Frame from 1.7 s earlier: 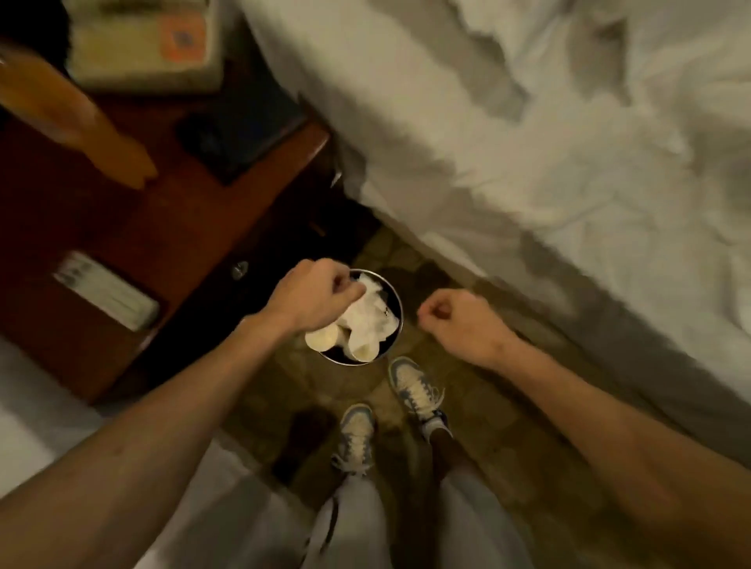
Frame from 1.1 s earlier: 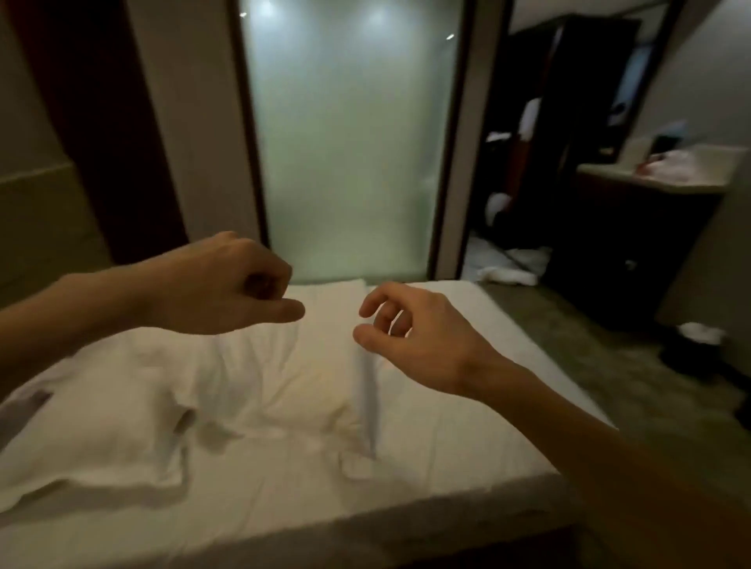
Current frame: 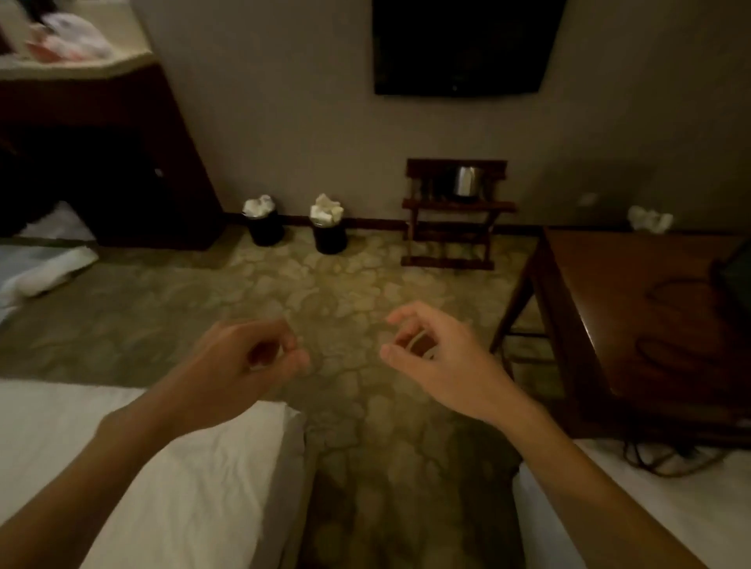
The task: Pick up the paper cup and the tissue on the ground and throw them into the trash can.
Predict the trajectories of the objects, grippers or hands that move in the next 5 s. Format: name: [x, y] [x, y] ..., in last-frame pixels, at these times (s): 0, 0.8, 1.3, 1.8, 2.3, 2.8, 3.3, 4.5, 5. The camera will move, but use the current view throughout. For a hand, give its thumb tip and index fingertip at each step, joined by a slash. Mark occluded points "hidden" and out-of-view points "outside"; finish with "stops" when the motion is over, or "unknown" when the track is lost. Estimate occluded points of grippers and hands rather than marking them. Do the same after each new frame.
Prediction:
white paper cup with bear print: hidden hidden outside outside outside outside outside hidden [740, 308]
left hand: [307, 359]/[294, 372] [427, 188]/[421, 191] [467, 151]/[462, 153] [548, 131]/[545, 133] [647, 122]/[646, 125] [727, 133]/[724, 135] outside unknown
right hand: [375, 346]/[380, 325] [452, 199]/[458, 199] [479, 168]/[487, 173] [553, 154]/[561, 160] [643, 139]/[647, 144] [718, 148]/[723, 150] outside unknown

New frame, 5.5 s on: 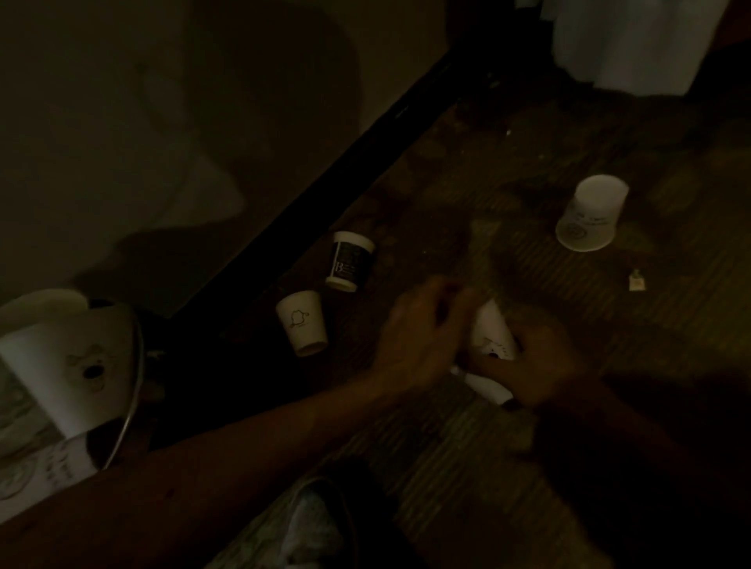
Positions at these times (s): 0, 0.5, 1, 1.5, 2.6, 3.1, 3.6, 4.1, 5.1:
white paper cup with bear print: [490, 350] [482, 329] [520, 302] [530, 301] [693, 317] outside hidden hidden hidden
white paper cup with small doodle: [303, 323] [323, 310] [468, 335] [470, 339] [616, 360] outside hidden hidden hidden
black patterned paper cup: [350, 260] [350, 260] [350, 260] [349, 259] [538, 321] [670, 329] hidden hidden hidden
left hand: [472, 290]/[464, 289] [344, 326]/[303, 287] [465, 328]/[460, 313] [393, 288]/[377, 278] [560, 339]/[554, 286] outside/[749, 326] unknown
right hand: [444, 364]/[469, 360] [463, 330]/[473, 341] [503, 295]/[491, 308] [514, 296]/[497, 311] [690, 297]/[645, 317] outside unknown

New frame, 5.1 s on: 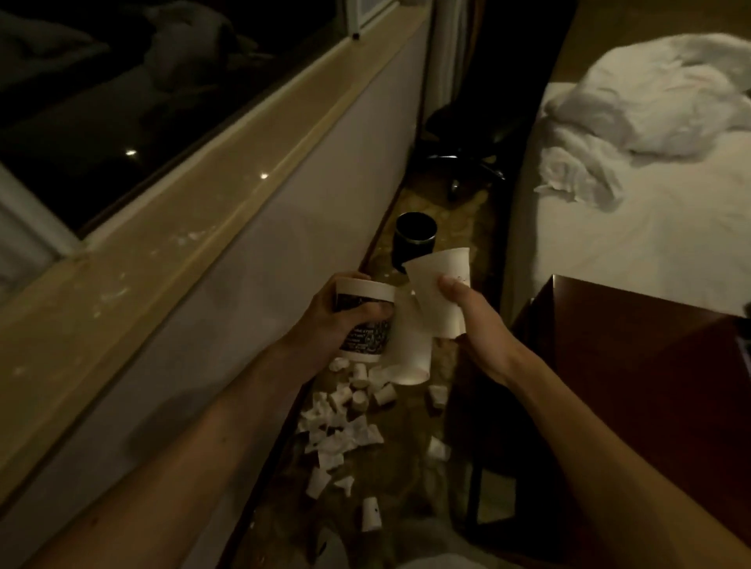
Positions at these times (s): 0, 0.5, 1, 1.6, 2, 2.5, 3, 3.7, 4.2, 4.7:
white paper cup with bear print: [440, 291] [502, 214] [527, 108] [525, 82] [510, 69] [486, 52] [441, 83] [422, 181] [419, 214] [423, 209]
white paper cup with small doodle: [407, 343] [464, 252] [489, 140] [501, 100] [490, 88] [474, 71] [439, 101] [424, 193] hidden hidden
black patterned paper cup: [363, 319] [435, 242] [462, 135] [482, 95] [474, 86] [463, 75] [434, 106] [427, 198] [423, 229] hidden
left hand: [393, 314]/[375, 284] [458, 227]/[445, 227] [482, 116]/[470, 132] [496, 83]/[488, 89] [484, 75]/[473, 80] [470, 61]/[453, 74] [436, 94]/[423, 109] [424, 190]/[415, 199] [420, 221]/[408, 236] [426, 218]/[430, 221]
right hand: [440, 279]/[412, 293] [501, 209]/[477, 229] [526, 101]/[504, 120] [522, 82]/[512, 94] [506, 70]/[495, 88] [481, 54]/[470, 67] [439, 89]/[433, 104] [420, 184]/[416, 197] [414, 216]/[417, 225] [425, 221]/[428, 221]

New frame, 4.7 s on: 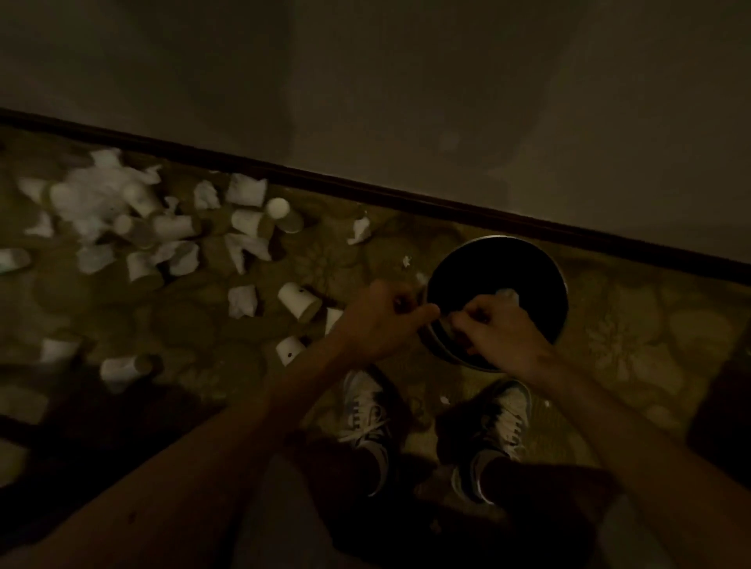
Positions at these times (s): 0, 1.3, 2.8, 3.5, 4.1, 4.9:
white paper cup with bear print: [291, 351] [294, 357] [243, 340] [249, 325] [233, 274] [440, 266]
white paper cup with small logo: [334, 319] [339, 325] [307, 279] [265, 291] [247, 243] [499, 241]
white paper cup with bear print: [299, 302] [299, 302] [299, 302] [276, 309] [245, 254] [481, 258]
left hand: [433, 307]/[418, 325] [287, 350]/[269, 355] [235, 319]/[249, 320] [230, 313]/[252, 303] [217, 256]/[233, 252] [459, 240]/[463, 239]
right hand: [448, 313]/[452, 322] [315, 327]/[347, 320] [295, 292]/[293, 278] [249, 299]/[261, 299] [224, 239]/[236, 250] [504, 221]/[483, 216]

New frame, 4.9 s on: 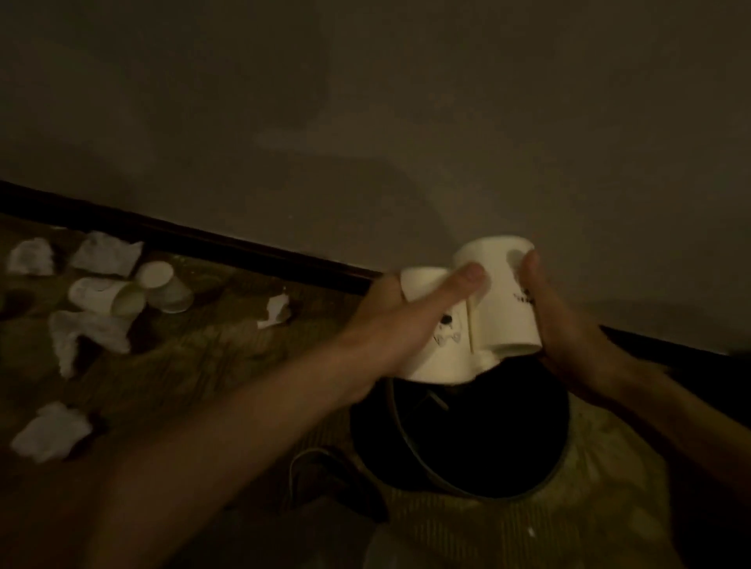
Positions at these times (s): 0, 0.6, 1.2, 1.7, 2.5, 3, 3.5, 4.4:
small twisted white tissue: [276, 310] [276, 310] [279, 307] [287, 315] [309, 378] hidden hidden hidden
tiny white paper scrap: [338, 348] [338, 348] [338, 348] [338, 348] [317, 349] hidden hidden hidden
crumpled white tissue: [52, 432] [52, 432] [52, 432] [52, 432] [52, 432] [52, 432] [52, 432] outside
left hand: [488, 274]/[467, 286] [455, 335]/[460, 353] [265, 315]/[260, 315] [274, 290]/[279, 294] [273, 339]/[297, 349] [200, 309]/[239, 332] [7, 373]/[29, 376] outside
right hand: [531, 255]/[473, 266] [496, 351]/[483, 342] [300, 311]/[293, 309] [303, 313]/[284, 317] [315, 346]/[323, 344] [215, 341]/[211, 336] [60, 395]/[72, 384] outside

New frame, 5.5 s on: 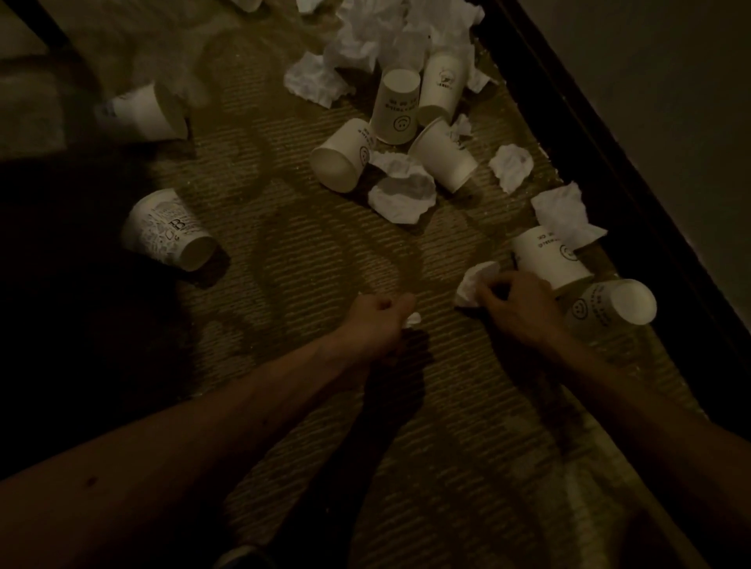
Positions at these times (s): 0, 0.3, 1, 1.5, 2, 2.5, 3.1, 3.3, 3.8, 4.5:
crumpled white tissue: [411, 319] [386, 314] hidden hidden hidden hidden hidden hidden hidden hidden
long folded white tissue: [478, 284] [453, 320] [349, 327] hidden hidden hidden hidden hidden hidden hidden
wide crumpled white tissue: [401, 189] [401, 189] [401, 189] [400, 189] [412, 194] [390, 226] [393, 241] [391, 247] [405, 237] [410, 249]
flat creased white tissue: [567, 216] [567, 216] [567, 216] [567, 216] [567, 216] [567, 216] [567, 216] [567, 216] [558, 202] [511, 201]
left hand: [413, 293]/[419, 316] [392, 300]/[396, 291] [345, 285]/[362, 298] [310, 232]/[322, 252] [319, 208]/[354, 239] [336, 201]/[373, 233] [360, 199]/[390, 240] [372, 189]/[405, 234] [426, 196]/[422, 238] [392, 179]/[403, 208]
right hand: [472, 284]/[474, 293] [450, 316]/[448, 314] [356, 295]/[334, 304] [387, 221]/[385, 198] [404, 215]/[418, 182] [408, 246]/[405, 249] [403, 226]/[395, 227] [403, 240]/[384, 249] [533, 194]/[528, 215] [506, 138]/[503, 193]

